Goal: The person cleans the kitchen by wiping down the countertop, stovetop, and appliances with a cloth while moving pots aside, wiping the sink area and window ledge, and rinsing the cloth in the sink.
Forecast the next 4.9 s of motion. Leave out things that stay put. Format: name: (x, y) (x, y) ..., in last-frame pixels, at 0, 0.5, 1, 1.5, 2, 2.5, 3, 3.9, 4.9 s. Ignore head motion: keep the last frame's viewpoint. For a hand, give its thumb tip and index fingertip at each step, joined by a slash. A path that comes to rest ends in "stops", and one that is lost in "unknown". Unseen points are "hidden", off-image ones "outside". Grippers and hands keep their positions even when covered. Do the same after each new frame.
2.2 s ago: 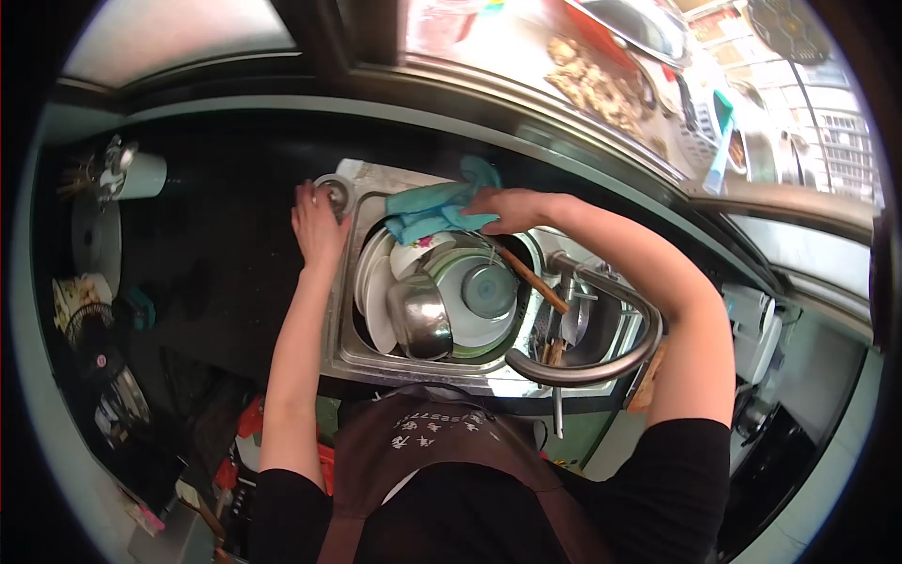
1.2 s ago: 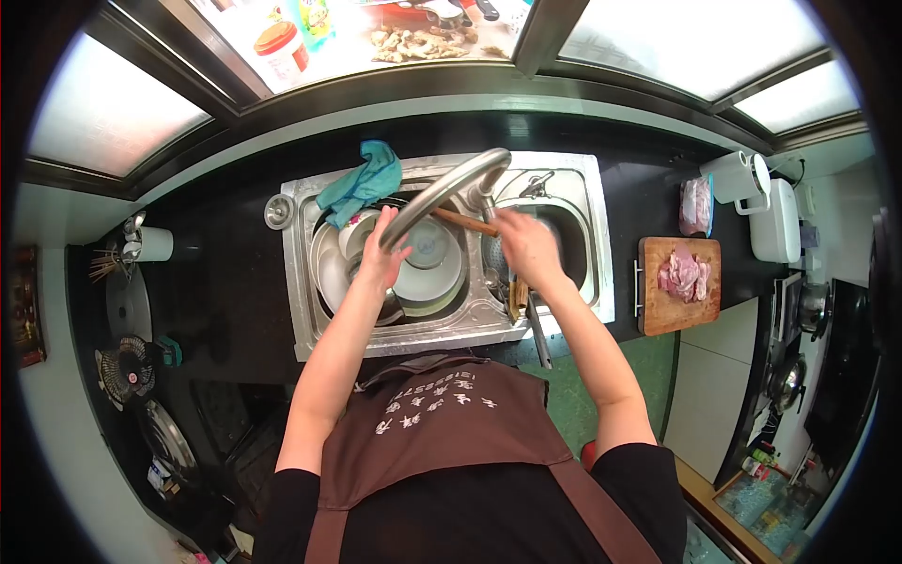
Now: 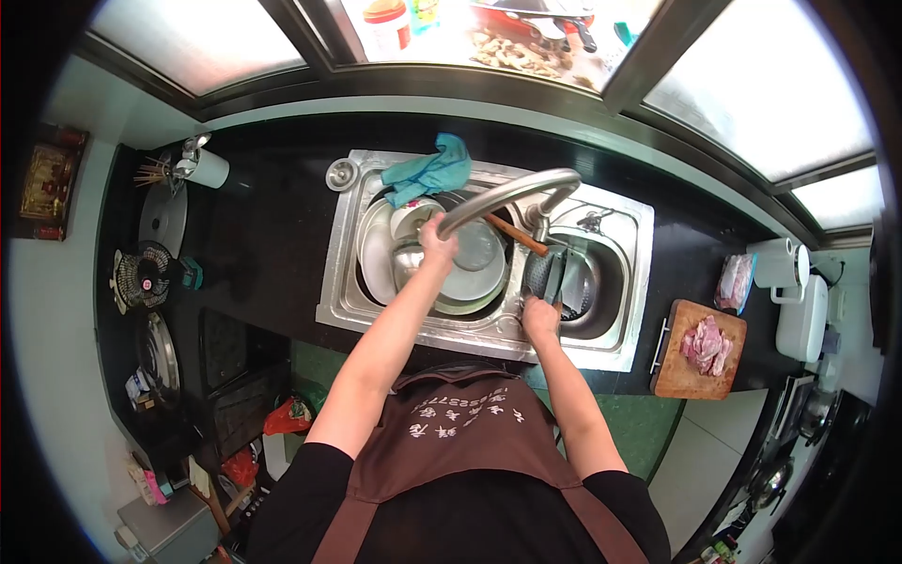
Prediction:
teal cleaning cloth: (430, 171) (430, 171) (430, 171) (462, 164) (477, 152) (417, 165) (322, 159) (336, 208) (453, 266)
left hand: (448, 225)/(447, 216) (429, 222)/(446, 240) (404, 241)/(405, 234) (430, 182)/(433, 172) (487, 161)/(495, 151) (406, 170)/(420, 144) (322, 155)/(319, 137) (344, 206)/(328, 183) (324, 79)/(328, 59)
right hand: (530, 305)/(531, 309) (461, 288)/(463, 285) (446, 199)/(441, 198) (474, 172)/(462, 155) (479, 187)/(474, 168) (532, 253)/(519, 241) (513, 262)/(499, 250) (546, 253)/(549, 253) (460, 285)/(460, 264)

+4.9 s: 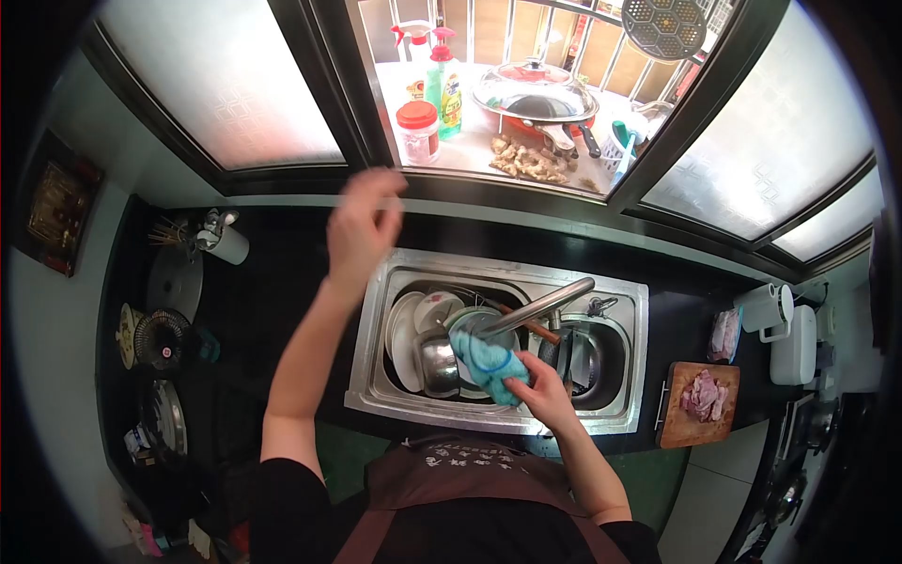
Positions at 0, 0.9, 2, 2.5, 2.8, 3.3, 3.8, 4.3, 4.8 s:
teal cleaning cloth: (490, 361) (649, 246) (467, 63) (465, 61) (465, 59) (474, 62) (636, 169) (536, 355) (503, 317)
dark-framed sliding window screen: (691, 113) (519, 38) outside outside outside outside (393, 81) (539, 136) (652, 128)
left hand: (393, 202)/(397, 182) (235, 125)/(213, 104) (448, 44)/(444, 23) (444, 48)/(447, 26) (445, 54)/(448, 32) (448, 48)/(446, 22) (381, 95)/(374, 81) (539, 103)/(527, 71) (633, 156)/(635, 124)
right hand: (504, 379)/(502, 362) (693, 182)/(659, 192) (486, 44)/(469, 49) (484, 39)/(464, 41) (484, 36)/(464, 38) (497, 41)/(475, 41) (683, 133)/(648, 126) (556, 340)/(554, 327) (490, 352)/(491, 333)

